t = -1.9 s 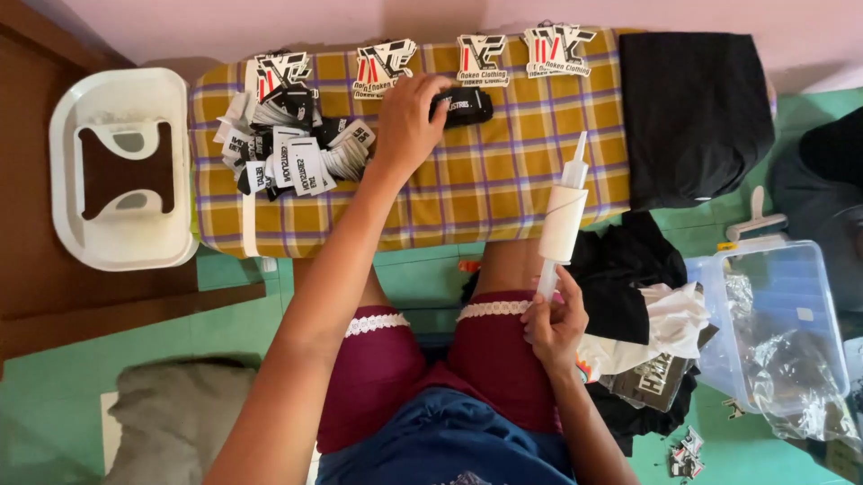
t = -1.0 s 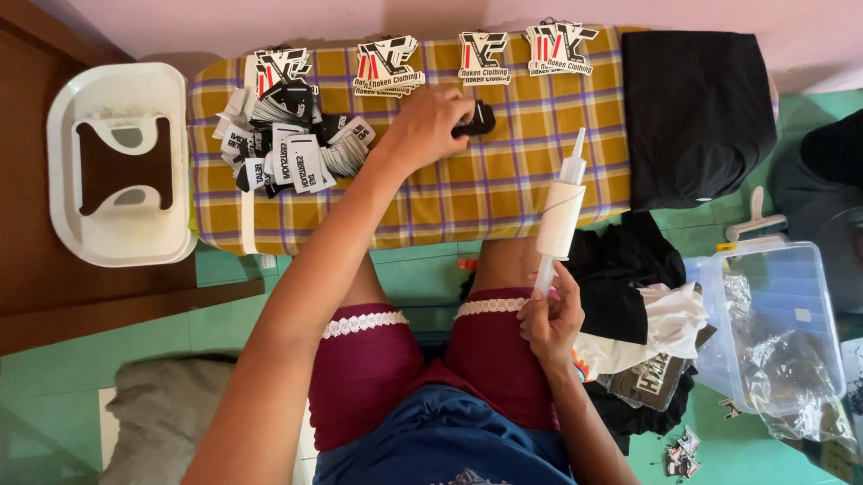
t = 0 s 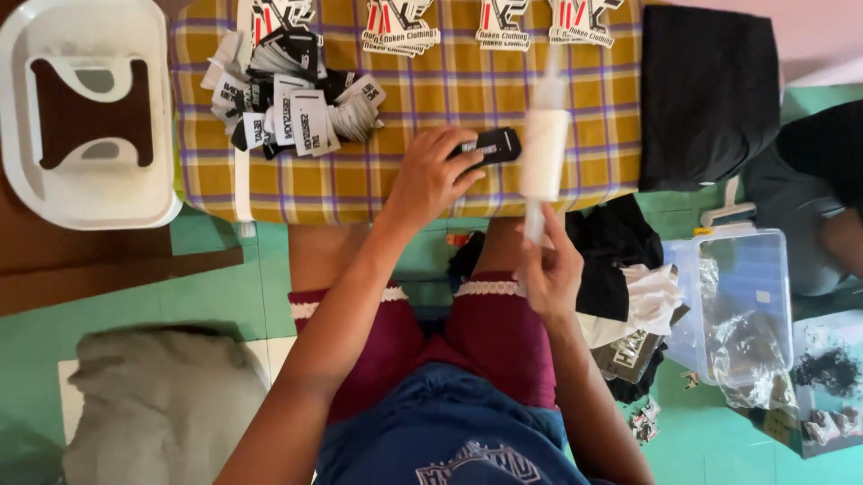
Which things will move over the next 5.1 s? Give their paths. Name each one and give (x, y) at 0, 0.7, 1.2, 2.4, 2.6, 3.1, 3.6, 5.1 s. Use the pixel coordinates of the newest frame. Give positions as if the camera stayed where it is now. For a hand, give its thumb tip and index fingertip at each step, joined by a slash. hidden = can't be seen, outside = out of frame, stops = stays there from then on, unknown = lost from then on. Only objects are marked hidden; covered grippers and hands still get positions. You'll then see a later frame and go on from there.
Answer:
white lint roller on a syringe handle: (543, 155) (539, 128) (534, 138) (588, 153) (580, 147) (544, 157) (542, 116) (536, 106)
stack of black clothing labels: (489, 148) (490, 145) (490, 147) (483, 140) (454, 135) (441, 136) (443, 140) (446, 145)
left hand: (486, 169)/(481, 157) (476, 167)/(473, 168) (477, 167)/(473, 168) (505, 129)/(502, 122) (455, 103)/(457, 99) (431, 104)/(439, 93) (419, 97)/(438, 98) (448, 116)/(460, 98)
right hand: (528, 244)/(542, 207) (544, 221)/(542, 173) (534, 223)/(538, 179) (556, 226)/(578, 199) (551, 226)/(571, 195) (526, 232)/(541, 205) (538, 204)/(569, 157) (464, 167)/(510, 111)

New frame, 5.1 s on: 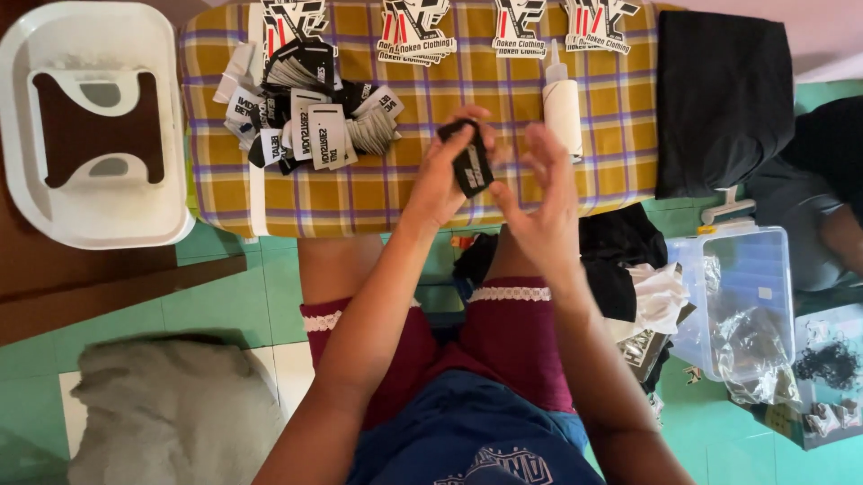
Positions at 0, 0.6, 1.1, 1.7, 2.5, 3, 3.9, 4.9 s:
white lint roller on a syringe handle: (562, 119) (562, 119) (562, 119) (562, 119) (562, 117) (572, 135) (497, 167) (568, 161)
stack of black clothing labels: (468, 158) (464, 161) (468, 161) (465, 168) (472, 167) (484, 173) (467, 177) (488, 170)
left hand: (471, 129)/(482, 110) (466, 140)/(479, 122) (465, 143)/(472, 126) (450, 164)/(453, 151) (460, 188)/(464, 169) (481, 188)/(479, 171) (479, 191)/(473, 182) (486, 192)/(477, 172)
right hand: (491, 183)/(538, 126) (486, 173)/(481, 151) (473, 180)/(486, 154) (482, 171)/(480, 147) (551, 186)/(572, 176) (551, 209)/(566, 200) (503, 227)/(508, 217) (546, 217)/(556, 207)

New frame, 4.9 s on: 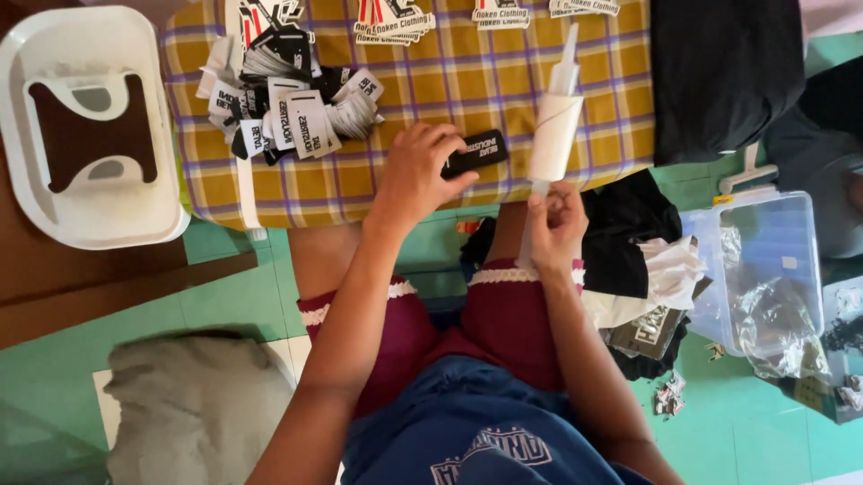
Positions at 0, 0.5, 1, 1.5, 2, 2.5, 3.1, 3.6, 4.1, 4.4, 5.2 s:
stack of black clothing labels: (475, 152) (474, 150) (478, 62) (478, 51) (463, 51) stops
black clothing label: hidden hidden hidden hidden hidden hidden hidden hidden hidden (290, 148) (482, 146)
white clothing label: (309, 124) (309, 124) (309, 124) (309, 124) (309, 124) (309, 124) (324, 119) (301, 114) (317, 133) (333, 152) (348, 156)
left hand: (474, 175)/(464, 155) (466, 171)/(471, 146) (462, 78)/(471, 62) (469, 68)/(471, 49) (365, 112)/(354, 109) (328, 146)/(310, 126) (336, 134)/(330, 124) (338, 143)/(333, 155) (321, 147)/(326, 147) (319, 144)/(325, 145) (470, 141)/(468, 113)

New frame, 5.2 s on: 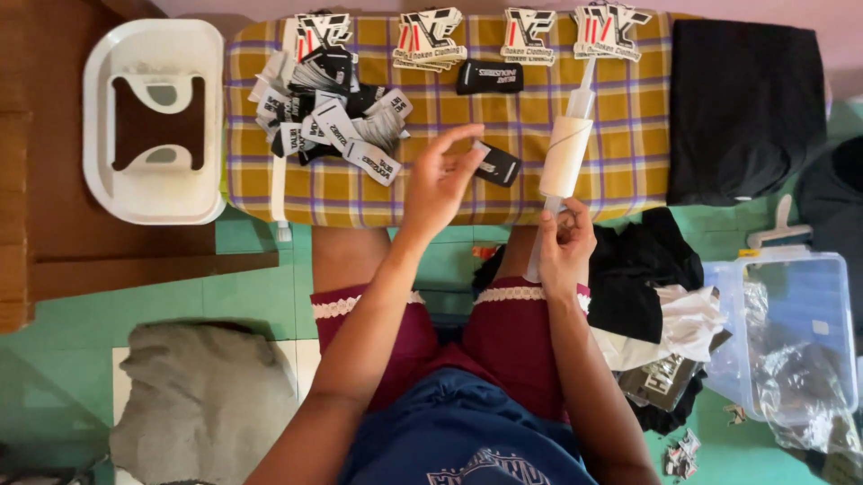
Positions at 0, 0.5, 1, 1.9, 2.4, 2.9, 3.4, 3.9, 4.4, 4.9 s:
white lint roller on a syringe handle: (565, 156) (570, 159) (534, 158) (513, 176) (520, 178) (570, 182) (563, 178) (513, 175) (531, 178) (548, 179)
black clothing label: (494, 163) (488, 156) (485, 178) (483, 178) (488, 181) (501, 179) (486, 176) (487, 181) (494, 183) (502, 183)
left hand: (482, 156)/(483, 132) (484, 177)/(482, 147) (495, 195)/(491, 176) (487, 186)/(478, 187) (487, 187)/(479, 189) (502, 203)/(496, 191) (481, 188)/(479, 180) (487, 193)/(485, 197) (492, 195)/(491, 195) (493, 194)/(492, 194)
right hand: (550, 212)/(559, 205) (552, 216)/(564, 207) (522, 223)/(531, 209) (507, 241)/(519, 226) (515, 240)/(526, 224) (550, 241)/(564, 228) (546, 238)/(560, 224) (498, 242)/(513, 221) (512, 247)/(531, 225) (531, 248)/(548, 226)

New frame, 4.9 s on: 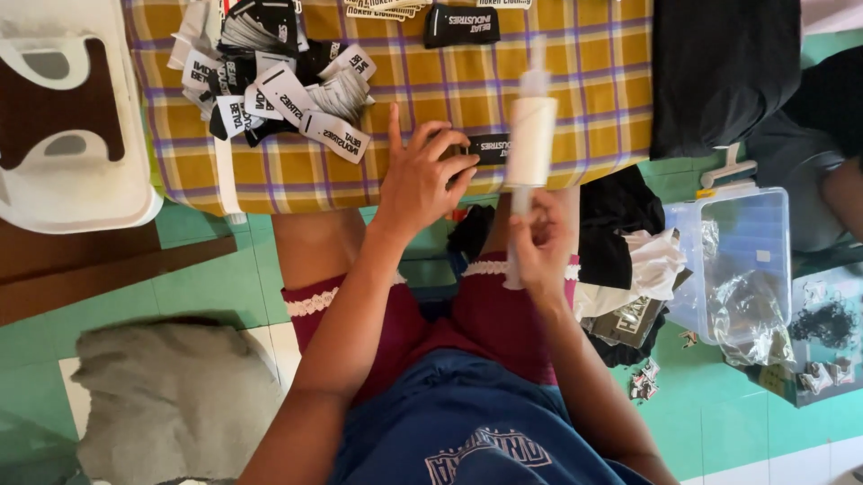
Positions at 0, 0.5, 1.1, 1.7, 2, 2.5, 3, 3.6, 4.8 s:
white lint roller on a syringe handle: (531, 141) (551, 143) (498, 152) (515, 147) (508, 146) (536, 143) (508, 143) (522, 145) (517, 130)
right hand: (517, 216)/(533, 192) (533, 215)/(544, 197) (498, 221)/(507, 199) (516, 219)/(522, 197) (514, 218)/(519, 195) (528, 217)/(538, 197) (499, 219)/(511, 197) (510, 217)/(525, 194) (505, 205)/(524, 183)

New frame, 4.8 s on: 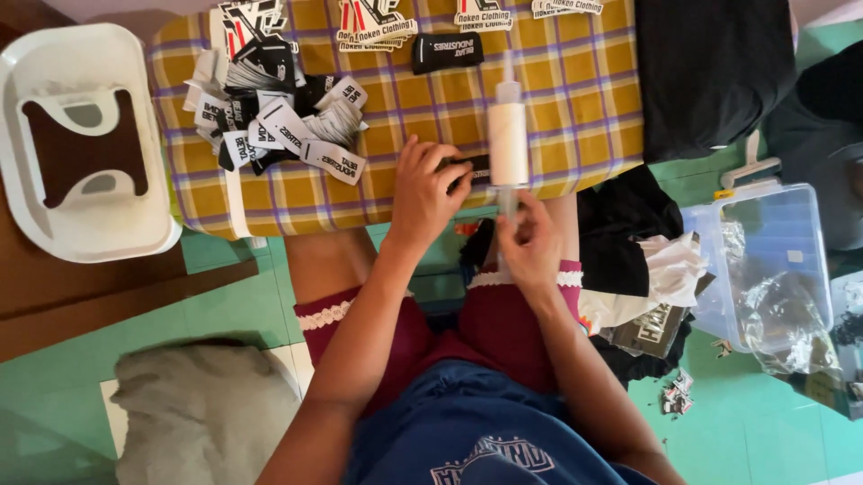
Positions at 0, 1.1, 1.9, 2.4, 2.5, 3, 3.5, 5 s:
white lint roller on a syringe handle: (508, 143) (563, 139) (558, 138) (549, 138) (552, 140) (557, 139) (552, 137) (492, 159)
black clothing label: (472, 167) (462, 71) (446, 51) stops
left hand: (471, 171)/(468, 170) (469, 92)/(461, 84) (378, 136)/(373, 133) (327, 169)/(330, 180) (327, 174)/(332, 183) (467, 161)/(474, 144) (465, 161)/(457, 162) (464, 170)/(455, 164)
right hand: (501, 217)/(519, 193) (537, 209)/(558, 188) (538, 209)/(556, 187) (529, 210)/(549, 190) (530, 209)/(551, 189) (533, 209)/(555, 188) (532, 209)/(551, 186) (493, 228)/(504, 204)

